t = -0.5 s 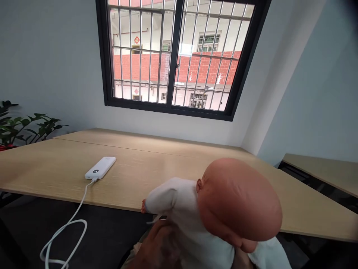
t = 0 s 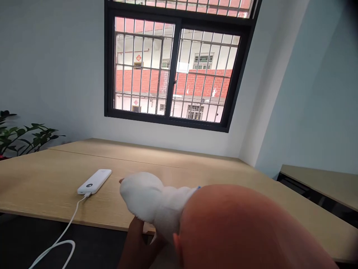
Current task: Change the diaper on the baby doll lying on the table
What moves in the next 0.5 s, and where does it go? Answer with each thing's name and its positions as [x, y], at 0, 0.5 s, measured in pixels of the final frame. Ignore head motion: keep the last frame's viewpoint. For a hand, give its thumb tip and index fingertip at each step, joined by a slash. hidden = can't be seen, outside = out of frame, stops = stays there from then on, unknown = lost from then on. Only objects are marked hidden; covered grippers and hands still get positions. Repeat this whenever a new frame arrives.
baby doll in white outfit: [189, 222] [183, 194]
white disposable diaper: outside [168, 261]

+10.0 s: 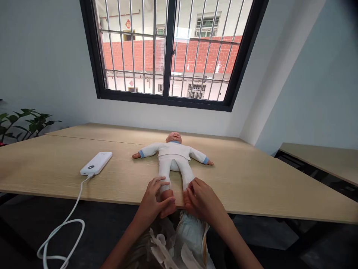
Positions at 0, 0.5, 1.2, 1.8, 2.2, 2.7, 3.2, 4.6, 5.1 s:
right hand: [189, 192]/[188, 197] [177, 190]/[174, 190] [174, 191]/[170, 187] [173, 192]/[171, 191] [176, 193]/[172, 189] [175, 195]/[170, 192] [173, 189]/[174, 190] [173, 189]/[172, 184] [173, 187]/[172, 185]

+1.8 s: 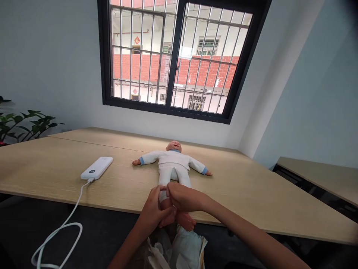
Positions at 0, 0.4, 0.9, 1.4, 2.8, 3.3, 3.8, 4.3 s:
left hand: [172, 206]/[168, 189] [172, 206]/[168, 189] [173, 206]/[167, 188] [172, 205]/[167, 189] [170, 206]/[167, 189] [172, 206]/[168, 189] [174, 224]/[168, 201] [168, 220]/[169, 199]
right hand: [172, 200]/[170, 200] [175, 201]/[171, 197] [173, 203]/[169, 201] [172, 197]/[173, 198] [172, 197]/[171, 192] [172, 196]/[172, 193] [180, 217]/[184, 198] [179, 221]/[179, 193]

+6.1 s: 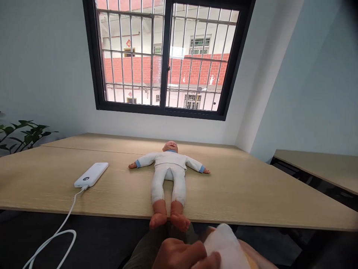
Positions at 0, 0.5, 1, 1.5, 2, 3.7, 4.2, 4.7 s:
white disposable diaper: hidden hidden [199, 216] [198, 214] [225, 217] [164, 192] stops

